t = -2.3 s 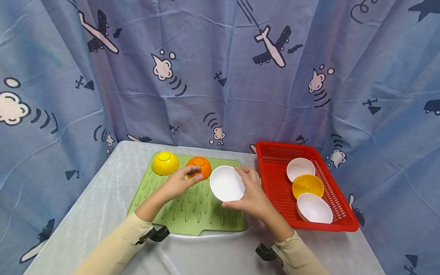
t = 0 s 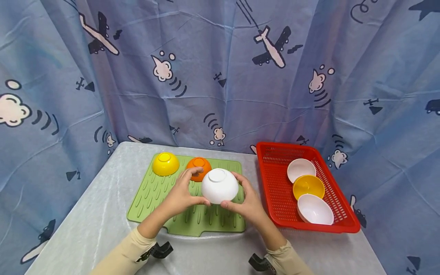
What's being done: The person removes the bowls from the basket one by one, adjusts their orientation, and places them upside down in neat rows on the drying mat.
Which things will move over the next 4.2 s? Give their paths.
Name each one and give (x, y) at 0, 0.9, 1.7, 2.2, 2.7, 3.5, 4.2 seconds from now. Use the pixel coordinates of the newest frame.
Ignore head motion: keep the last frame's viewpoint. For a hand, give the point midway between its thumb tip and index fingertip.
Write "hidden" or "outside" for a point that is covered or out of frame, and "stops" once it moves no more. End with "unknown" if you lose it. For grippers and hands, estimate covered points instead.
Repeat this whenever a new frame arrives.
white bowl: (220, 186) (218, 183) (226, 166) (227, 165) (228, 168) stops
left hand: (214, 185) (217, 183) (226, 164) (228, 164) (229, 166) (228, 169) (239, 162)
right hand: (234, 187) (232, 185) (241, 170) (242, 169) (243, 172) stops

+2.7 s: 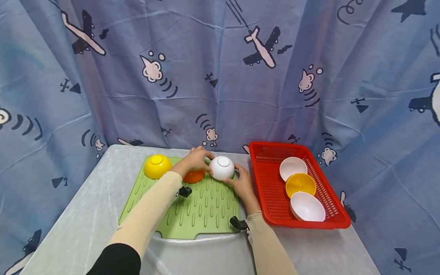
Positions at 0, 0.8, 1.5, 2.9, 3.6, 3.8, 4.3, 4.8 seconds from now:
left hand: (222, 166) (221, 169) (232, 162) stops
right hand: (236, 172) (236, 173) (236, 173) (249, 186) (295, 191) (304, 195) (310, 205) (311, 207)

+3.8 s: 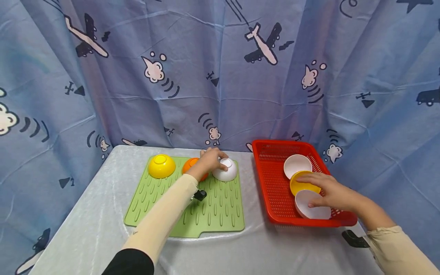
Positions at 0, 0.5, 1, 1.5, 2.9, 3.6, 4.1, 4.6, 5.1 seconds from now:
white bowl: (312, 205) (312, 205) (310, 204) (305, 203) (287, 178) (267, 181) (249, 185) (233, 192) (229, 194)
left hand: (235, 164) (236, 163) (236, 163) (235, 163) (233, 162) (226, 165) (220, 182) (219, 194) (220, 199)
right hand: (308, 193) (315, 203) (315, 205) (311, 203) (292, 177) (273, 180) (255, 185) (240, 191) (237, 194)

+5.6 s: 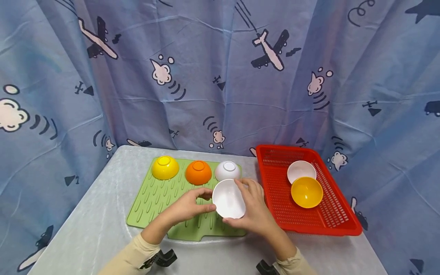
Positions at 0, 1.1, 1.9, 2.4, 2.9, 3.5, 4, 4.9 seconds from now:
white bowl: (229, 199) (223, 192) (222, 192) (223, 195) (224, 191) (212, 193) (193, 191) (165, 188)
left hand: (224, 200) (221, 194) (223, 198) (224, 201) (220, 193) (211, 194) (192, 191) (163, 190)
right hand: (237, 200) (237, 193) (239, 192) (238, 194) (239, 192) (225, 194) (207, 192) (178, 190)

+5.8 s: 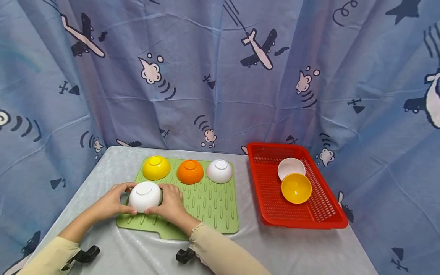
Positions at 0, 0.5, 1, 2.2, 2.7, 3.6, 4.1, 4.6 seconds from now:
left hand: (146, 198) (147, 200) (146, 193) (154, 191) stops
right hand: (160, 198) (160, 199) (159, 200) (161, 199) (177, 190) (228, 175) (261, 179) (285, 182)

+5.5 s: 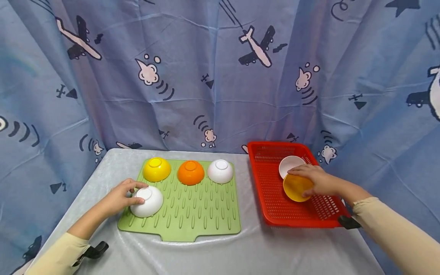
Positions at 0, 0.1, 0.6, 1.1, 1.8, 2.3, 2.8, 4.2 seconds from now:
golden yellow bowl: (298, 186) (299, 187) (301, 188) (300, 189) (298, 185) (297, 174) (290, 169) (228, 189)
right hand: (302, 184) (303, 184) (307, 189) (309, 188) (306, 185) (305, 174) (298, 169) (237, 189)

